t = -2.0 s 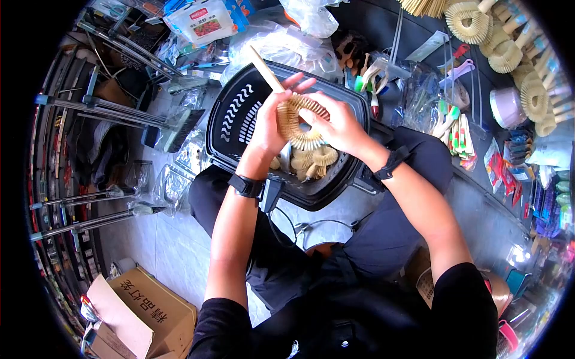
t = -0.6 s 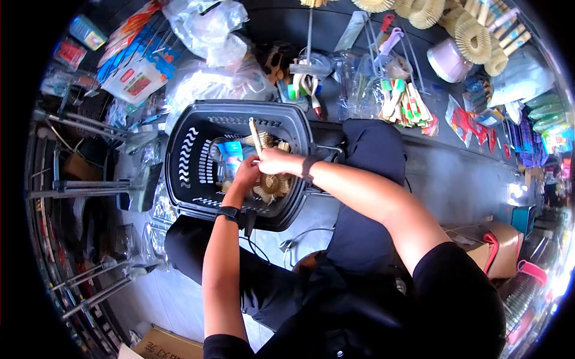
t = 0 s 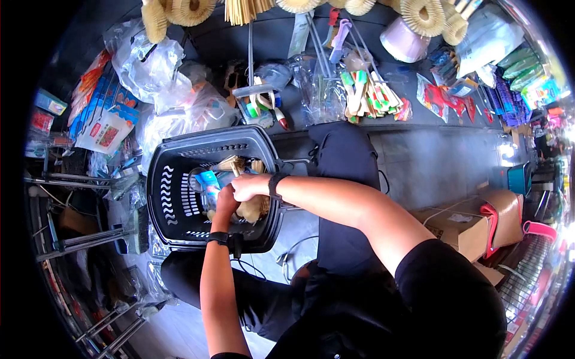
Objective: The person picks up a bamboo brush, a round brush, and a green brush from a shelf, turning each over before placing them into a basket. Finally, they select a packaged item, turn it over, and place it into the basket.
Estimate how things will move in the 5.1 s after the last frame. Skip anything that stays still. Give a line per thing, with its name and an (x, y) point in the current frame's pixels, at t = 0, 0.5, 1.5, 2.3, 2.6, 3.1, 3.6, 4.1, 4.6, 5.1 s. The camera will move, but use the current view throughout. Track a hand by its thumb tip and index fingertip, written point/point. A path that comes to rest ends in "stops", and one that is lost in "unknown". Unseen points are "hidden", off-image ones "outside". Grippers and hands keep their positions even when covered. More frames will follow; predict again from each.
green-bristled wooden scrub brush: hidden hidden (359, 88) (456, 111) (428, 96) (193, 160) (188, 167) (197, 164) (202, 183) (201, 187)
left hand: (243, 192)/(237, 186) (242, 184)/(241, 180) (353, 107)/(351, 100) (448, 130)/(446, 128) (397, 120)/(406, 106) (205, 179)/(213, 167) (193, 177)/(197, 168) (251, 334)/(225, 330) (304, 341)/(278, 337) (302, 346)/(282, 342)
right hand: (239, 195)/(239, 193) (306, 138)/(299, 130) (359, 96)/(366, 97) (451, 137)/(455, 119) (441, 166)/(457, 139) (212, 188)/(216, 173) (196, 186)/(202, 177) (204, 181)/(212, 174) (206, 192)/(212, 183) (203, 196)/(206, 191)

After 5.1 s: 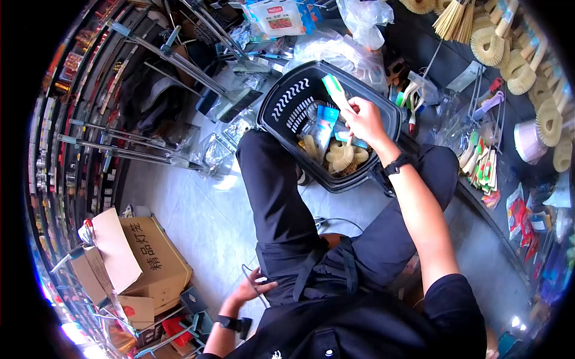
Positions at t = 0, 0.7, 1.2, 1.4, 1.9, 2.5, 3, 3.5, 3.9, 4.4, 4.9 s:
green-bristled wooden scrub brush: (344, 105) (351, 69) (349, 77) (344, 76) (334, 69) (355, 73) (336, 79) (330, 79) (325, 93) (333, 87) (345, 134)
left hand: (275, 285)/(262, 270) (355, 75)/(356, 78) (349, 80)/(352, 80) (349, 83)/(352, 82) (333, 71)/(345, 69) (341, 72)/(349, 71) (323, 56)/(340, 58) (308, 50)/(331, 51) (299, 56)/(327, 55) (300, 53)/(320, 52) (337, 138)/(344, 132)
right hand: (342, 111)/(344, 111) (350, 80)/(352, 80) (351, 88)/(349, 87) (345, 97)/(349, 87) (340, 92)/(346, 83) (349, 92)/(341, 95) (341, 83)/(335, 104) (333, 90)/(341, 99) (333, 111)/(341, 103) (340, 105)/(345, 104) (356, 139)/(355, 141)

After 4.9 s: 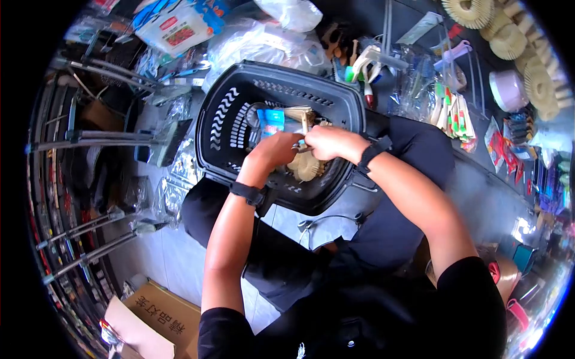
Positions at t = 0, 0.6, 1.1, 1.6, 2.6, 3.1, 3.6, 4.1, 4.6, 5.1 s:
round bristle brush with wooden handle: (469, 9) (469, 9) (469, 9) (469, 9) outside outside (455, 23) (361, 69) (281, 82) (303, 88)
left hand: (295, 152)/(300, 141) (296, 156)/(299, 153) (315, 145)/(316, 141) (383, 124)/(389, 97) (456, 14)/outside (472, 13)/outside (476, 44)/(471, 24) (353, 86)/(356, 70) (276, 91)/(277, 80) (289, 96)/(299, 97)
right hand: (318, 149)/(317, 149) (322, 150)/(319, 147) (318, 142)/(309, 131) (400, 96)/(394, 75) (476, 19)/(480, 17) (479, 36)/(482, 20) (482, 78)/(496, 55) (379, 76)/(367, 62) (280, 75)/(271, 73) (318, 77)/(309, 82)

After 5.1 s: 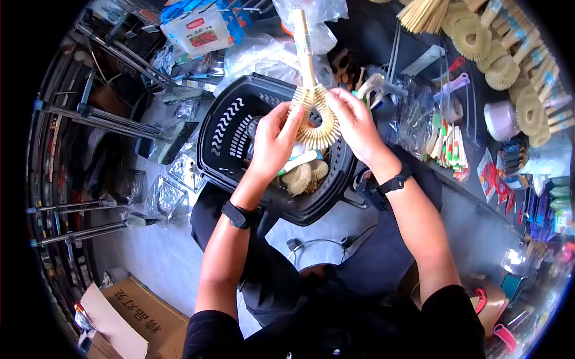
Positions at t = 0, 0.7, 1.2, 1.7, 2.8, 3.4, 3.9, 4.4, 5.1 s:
round bristle brush with wooden handle: (313, 104) (302, 92) (306, 94) (300, 98) (312, 100) (317, 100) stops
left hand: (301, 109)/(309, 112) (285, 94)/(294, 102) (309, 112)/(302, 91) (305, 111)/(296, 89) (312, 117)/(300, 94) (308, 113)/(293, 95) (317, 118)/(308, 100) (316, 113)/(313, 104) (300, 102)/(301, 100)
right hand: (329, 95)/(320, 99) (311, 88)/(303, 83) (315, 103)/(311, 85) (320, 103)/(313, 83) (317, 111)/(307, 91) (317, 109)/(310, 89) (322, 105)/(315, 89) (325, 101)/(315, 93) (331, 90)/(322, 86)

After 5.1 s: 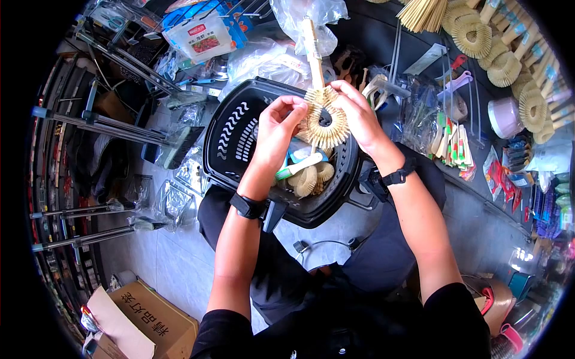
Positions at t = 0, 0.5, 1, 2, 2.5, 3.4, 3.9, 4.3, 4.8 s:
round bristle brush with wooden handle: (323, 106) (321, 105) (317, 97) (312, 107) (312, 107) (311, 108) (306, 117) stops
left hand: (303, 106)/(304, 104) (303, 105)/(302, 104) (314, 109)/(314, 93) (316, 115)/(311, 95) (313, 121)/(307, 96) (315, 125)/(307, 95) (306, 136)/(302, 102) stops
right hand: (333, 93)/(324, 89) (334, 94)/(324, 89) (319, 115)/(323, 84) (314, 120)/(316, 95) (317, 120)/(316, 99) (316, 120)/(313, 96) (313, 128)/(305, 105) (308, 129)/(301, 109) (311, 128)/(304, 110)

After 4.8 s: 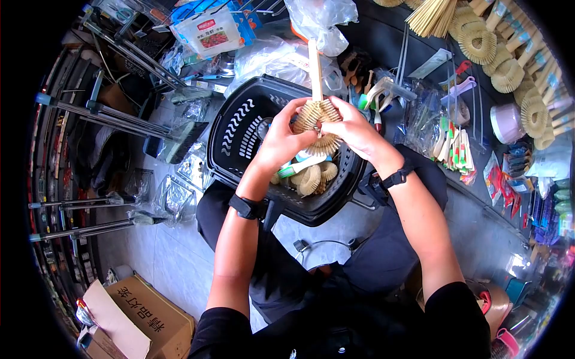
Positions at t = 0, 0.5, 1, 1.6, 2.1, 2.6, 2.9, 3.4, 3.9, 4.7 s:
round bristle brush with wooden handle: (319, 117) (316, 114) (316, 113) (315, 112) (319, 114) (318, 114) (317, 114) (313, 125) (299, 127) (303, 135)
left hand: (316, 134)/(314, 102) (313, 133)/(310, 101) (309, 134)/(307, 101) (304, 134)/(304, 100) (310, 134)/(309, 99) (314, 131)/(308, 98) (312, 131)/(308, 96) (313, 131)/(307, 113) (300, 120)/(312, 118) (294, 127)/(306, 109)
right hand: (320, 125)/(313, 108) (322, 122)/(314, 104) (325, 120)/(316, 105) (327, 117)/(317, 102) (325, 122)/(314, 105) (327, 122)/(314, 103) (326, 120)/(313, 102) (315, 131)/(312, 112) (299, 143)/(294, 114) (308, 122)/(307, 118)

